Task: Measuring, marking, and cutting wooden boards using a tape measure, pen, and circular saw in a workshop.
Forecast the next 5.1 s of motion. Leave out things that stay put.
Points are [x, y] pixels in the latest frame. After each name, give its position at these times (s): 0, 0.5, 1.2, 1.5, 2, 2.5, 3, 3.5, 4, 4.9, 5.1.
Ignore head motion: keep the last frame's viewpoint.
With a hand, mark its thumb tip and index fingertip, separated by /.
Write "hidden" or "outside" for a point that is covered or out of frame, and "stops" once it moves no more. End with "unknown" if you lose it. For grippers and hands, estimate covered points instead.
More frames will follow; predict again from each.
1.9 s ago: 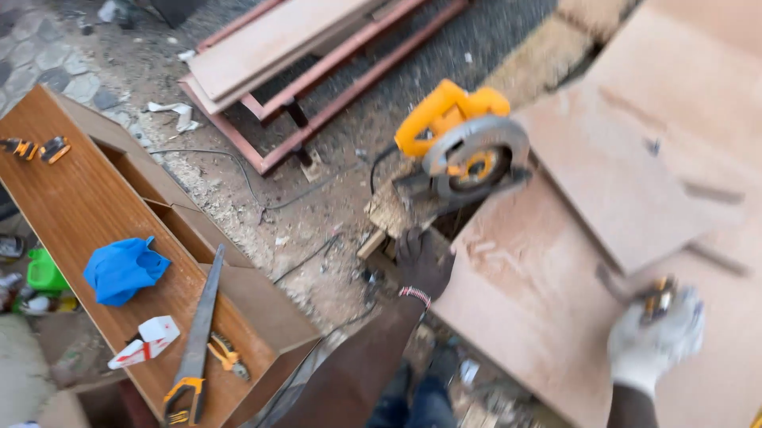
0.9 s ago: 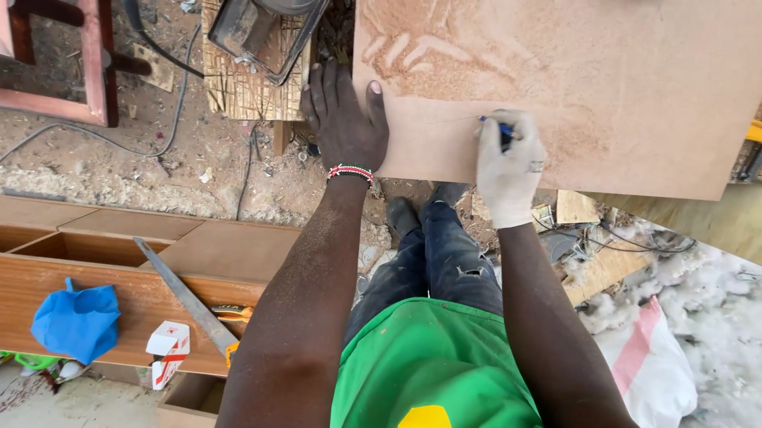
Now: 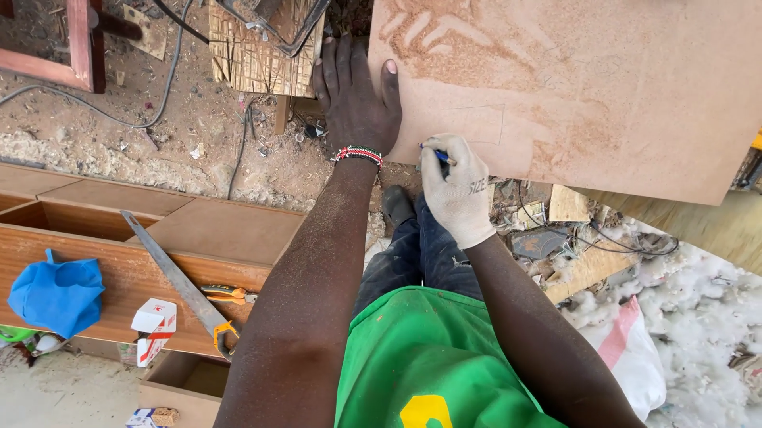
blue pen: [437, 153] [426, 121] [468, 128] [458, 118] [497, 132] [499, 148] [481, 115] [482, 155] [504, 138] [517, 126] [521, 135]
right hand: [430, 153]/[426, 148] [419, 119]/[414, 117] [459, 122]/[455, 119] [449, 113]/[445, 113] [487, 127]/[482, 126] [493, 143]/[488, 142] [472, 112]/[467, 113] [476, 151]/[471, 151] [498, 133]/[499, 132] [510, 121]/[510, 120] [512, 132]/[512, 130]

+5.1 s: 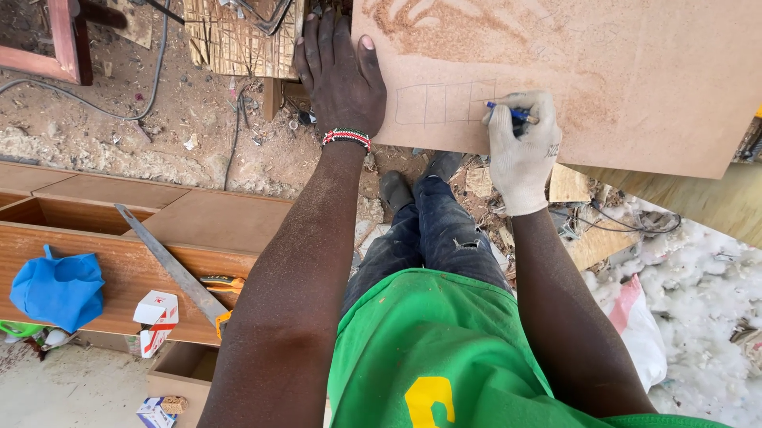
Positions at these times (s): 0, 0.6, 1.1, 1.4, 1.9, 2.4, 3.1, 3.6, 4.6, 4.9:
blue pen: [512, 112] [477, 119] [497, 117] [486, 120] [454, 125] [470, 118] [442, 118] [427, 116] [438, 133] [416, 117]
right hand: [503, 109]/[503, 107] [469, 118]/[468, 114] [488, 112]/[487, 109] [478, 117]/[477, 115] [448, 123]/[446, 120] [461, 115]/[460, 112] [432, 115]/[429, 112] [420, 113]/[417, 112] [430, 133]/[433, 125] [410, 116]/[409, 113]

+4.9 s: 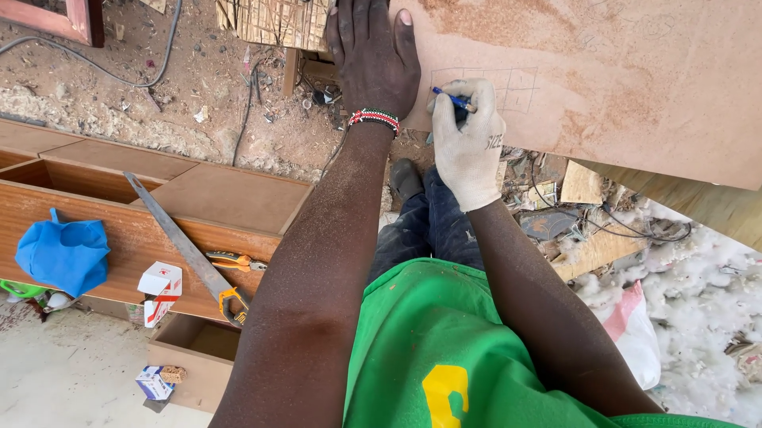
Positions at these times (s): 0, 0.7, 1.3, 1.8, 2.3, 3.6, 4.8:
blue pen: [454, 100] [499, 91] [529, 89] [519, 89] [552, 85] [580, 86] [570, 114]
left hand: [403, 19]/outside [404, 19]/outside [405, 17]/outside [404, 17]/outside [406, 18]/outside [407, 13]/outside [424, 148]/[375, 113]
right hand: [446, 99]/[447, 96] [486, 90]/[492, 87] [514, 88]/[519, 83] [509, 88]/[511, 87] [539, 87]/[545, 85] [568, 84]/[573, 85] [580, 99]/[577, 103]

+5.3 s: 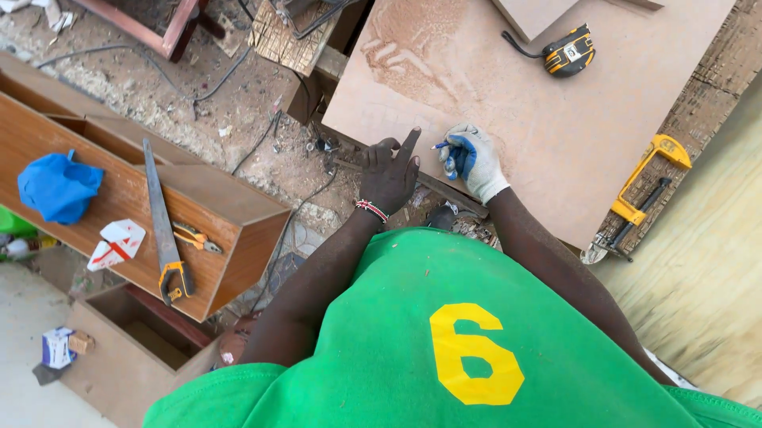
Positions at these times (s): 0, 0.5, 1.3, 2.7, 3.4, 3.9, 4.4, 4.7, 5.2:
blue pen: [448, 144] [450, 149] [450, 149] [429, 209] [436, 142] [448, 152] [431, 96] [514, 30] [622, 26]
left hand: [417, 159]/[419, 128] [425, 167]/[418, 142] [371, 136]/[356, 116] [359, 142]/[355, 107] [354, 149]/[354, 109] [366, 145]/[356, 110] [379, 84]/[399, 79] [398, 68]/[435, 80] [323, 110]/[340, 114]
right hand: [450, 135]/[448, 137] [455, 141]/[451, 143] [457, 141]/[455, 142] [432, 196]/[422, 189] [405, 169]/[412, 154] [406, 162]/[422, 153] [389, 99]/[393, 66] [462, 56]/[479, 19] [550, 42]/[588, 12]

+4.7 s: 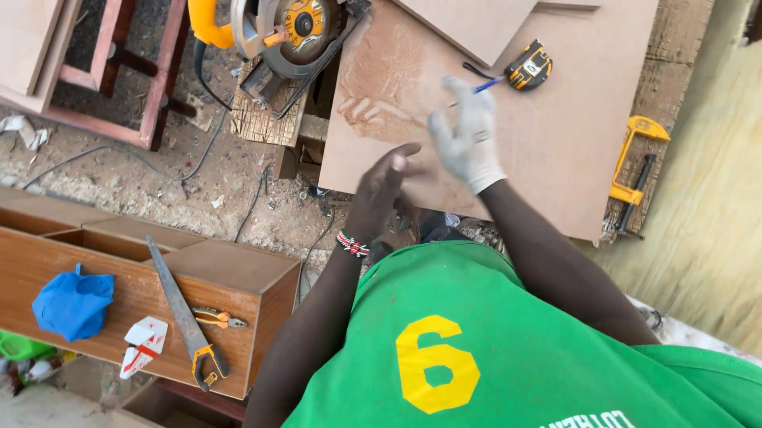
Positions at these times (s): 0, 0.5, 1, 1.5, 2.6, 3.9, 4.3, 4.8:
blue pen: [479, 89] [570, 53] [574, 67] [575, 67] [575, 66] stops
left hand: [389, 158]/[421, 151] [323, 196]/[339, 196] [366, 193]/[361, 179] [366, 200]/[354, 179] [368, 202]/[353, 180] [435, 198]/[421, 182] [398, 183]/[378, 171] [381, 179]/[366, 169]
right hand: [437, 119]/[445, 86] [509, 78]/[536, 47] [510, 81]/[544, 49] [510, 80]/[545, 48] [510, 79]/[546, 48] [509, 79]/[544, 48] [510, 80]/[546, 48] [512, 89]/[544, 50]

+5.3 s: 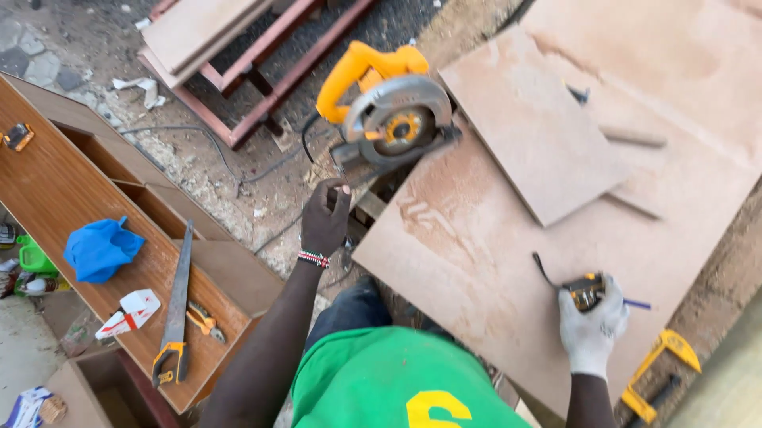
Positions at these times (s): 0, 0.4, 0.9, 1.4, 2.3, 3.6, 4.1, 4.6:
blue pen: [636, 304] [597, 262] hidden hidden hidden hidden hidden hidden
black and yellow tape measure: [585, 291] hidden hidden hidden hidden hidden hidden [568, 278]
yellow circular saw: [387, 111] [394, 108] [388, 116] [291, 93] [263, 118] [314, 101] [303, 89] [290, 79]
left hand: [346, 188]/[345, 184] [361, 90]/[348, 90] [373, 99]/[375, 107] [288, 77]/[285, 79] [275, 108]/[269, 110] [316, 106]/[316, 110] [293, 106]/[292, 107] [280, 110]/[282, 116]
right hand: [565, 293]/[608, 276] [533, 245]/[576, 235] [421, 192]/[413, 191] [387, 168]/[366, 159] [226, 174]/[223, 178] unknown

